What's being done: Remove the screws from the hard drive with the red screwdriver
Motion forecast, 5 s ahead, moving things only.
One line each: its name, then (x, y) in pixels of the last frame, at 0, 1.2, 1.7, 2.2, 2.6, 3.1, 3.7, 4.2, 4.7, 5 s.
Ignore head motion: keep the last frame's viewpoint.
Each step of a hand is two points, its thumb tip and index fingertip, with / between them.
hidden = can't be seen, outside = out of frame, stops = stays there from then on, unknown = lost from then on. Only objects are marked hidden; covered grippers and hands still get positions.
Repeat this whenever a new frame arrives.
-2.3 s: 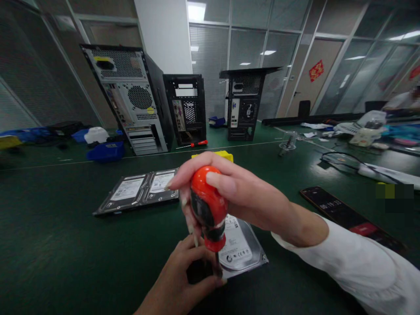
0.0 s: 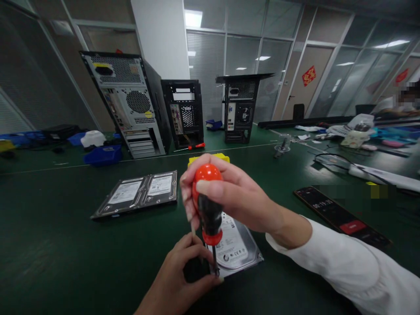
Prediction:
large red and black screwdriver: hidden hidden (263, 172) (245, 171) (236, 170) (254, 185) stops
small screw: hidden hidden hidden hidden hidden hidden hidden (216, 181) (247, 216) (245, 226)
left hand: (217, 278)/(216, 270) (218, 282)/(216, 270) (201, 206)/(203, 208) (195, 187)/(194, 186) (195, 190)/(192, 189) (195, 189)/(193, 188) (194, 188)/(192, 188) (199, 189)/(198, 188) (201, 190)/(202, 191) (201, 191)/(204, 192)
right hand: (202, 194)/(189, 184) (227, 152)/(225, 144) (236, 146)/(238, 151) unknown

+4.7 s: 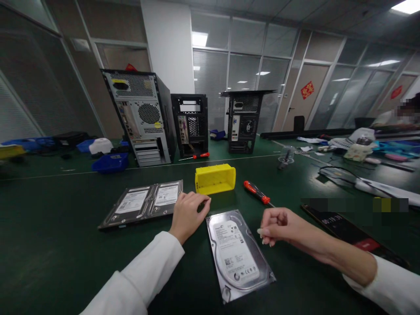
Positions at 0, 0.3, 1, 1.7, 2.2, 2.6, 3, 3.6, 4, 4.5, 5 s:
small screw: (259, 231) (257, 241) (265, 263) (271, 276) (270, 275) (270, 275) (271, 275) (271, 273) (271, 274) (268, 274) (268, 270)
left hand: (209, 201)/(210, 202) (209, 202)/(211, 203) (214, 207)/(216, 210) (221, 214)/(224, 216) (222, 215)/(224, 219) (222, 214)/(223, 220) (222, 215)/(224, 220) (222, 216)/(224, 220) (223, 216)/(224, 220) (224, 218)/(226, 221) (278, 285)/(272, 268)
right hand: (258, 235)/(262, 234) (262, 247)/(255, 244) (267, 276)/(267, 266) (272, 277)/(272, 281) (273, 278)/(269, 281) (273, 278)/(268, 281) (277, 277)/(267, 282) (287, 287)/(271, 277) (285, 286)/(271, 280) (284, 286)/(268, 280) (269, 271)/(265, 274)

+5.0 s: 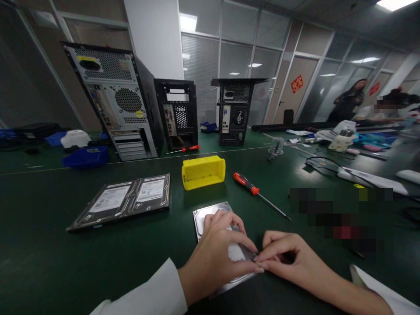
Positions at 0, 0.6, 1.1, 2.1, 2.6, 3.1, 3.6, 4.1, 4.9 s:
large red and black screwdriver: (253, 189) (253, 189) (253, 189) (257, 176) (319, 191) (327, 200) (354, 203) (271, 260) (278, 243)
small screw: (255, 261) (258, 262) (260, 263) (260, 260) (260, 262) (259, 263) hidden hidden (257, 241)
left hand: (264, 276)/(258, 259) (254, 263)/(261, 260) (260, 273)/(265, 267) (256, 255)/(263, 261) (256, 259)/(265, 265) (256, 260)/(264, 265) (251, 259)/(261, 262) (252, 253)/(258, 253) (256, 241)/(260, 244)
right hand: (256, 262)/(252, 265) (264, 267)/(253, 266) (277, 232)/(268, 223) (256, 181)/(255, 177) (307, 207)/(297, 188) (305, 227)/(296, 201) (326, 212)/(324, 193) (267, 255)/(258, 257) (263, 258)/(262, 256)

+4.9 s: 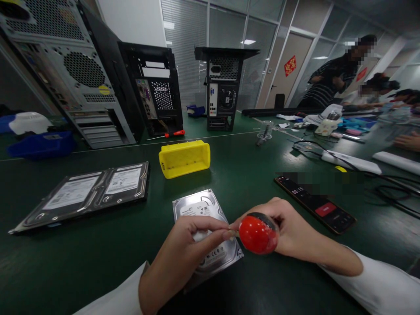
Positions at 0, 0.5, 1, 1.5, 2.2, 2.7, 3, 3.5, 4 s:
large red and black screwdriver: (259, 234) (262, 267) (252, 281) (251, 255) (338, 185) (333, 190) (340, 194) (341, 199) (332, 192)
small screw: (236, 233) (234, 237) (231, 234) (227, 237) (246, 256) (245, 254) (245, 252) (245, 249) (242, 250)
left hand: (234, 233)/(240, 235) (236, 241)/(236, 236) (229, 237)/(232, 235) (235, 241)/(239, 242) (244, 264)/(244, 259) (243, 262)/(245, 254) (243, 260)/(247, 253) (246, 258)/(249, 253) (242, 259)/(246, 250)
right hand: (241, 252)/(240, 248) (241, 245)/(231, 238) (241, 249)/(225, 236) (239, 245)/(231, 243) (323, 206)/(298, 194) (305, 219)/(287, 199) (312, 227)/(290, 202) (312, 231)/(291, 203) (306, 221)/(284, 195)

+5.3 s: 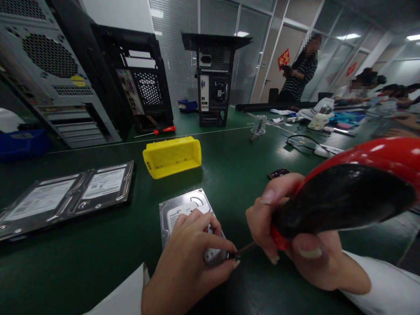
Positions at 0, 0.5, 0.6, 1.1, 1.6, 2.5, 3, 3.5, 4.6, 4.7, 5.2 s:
large red and black screwdriver: (331, 199) (286, 193) (284, 193) hidden hidden hidden hidden hidden hidden hidden hidden
left hand: (231, 260)/(238, 258) (231, 257)/(237, 254) (231, 258)/(237, 248) (227, 266)/(237, 250) (227, 264)/(240, 258) (233, 263)/(241, 259) (236, 263)/(240, 257) (227, 266)/(237, 257) (222, 270)/(230, 242) (224, 270)/(232, 243) (226, 267)/(233, 246)
right hand: (302, 243)/(270, 203) (267, 242)/(244, 189) (252, 246)/(272, 126) unknown

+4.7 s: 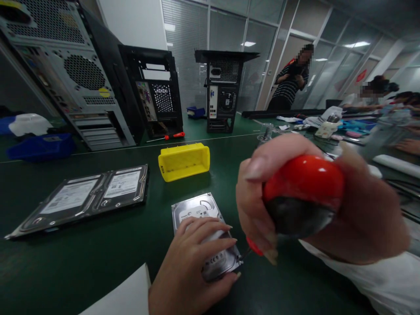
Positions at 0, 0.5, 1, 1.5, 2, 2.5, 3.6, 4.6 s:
left hand: (233, 269)/(240, 244) (234, 267)/(241, 247) (234, 266)/(241, 244) (234, 265)/(241, 243) (235, 266)/(242, 246) (236, 265)/(242, 246) (235, 266)/(241, 250) (239, 277)/(246, 260)

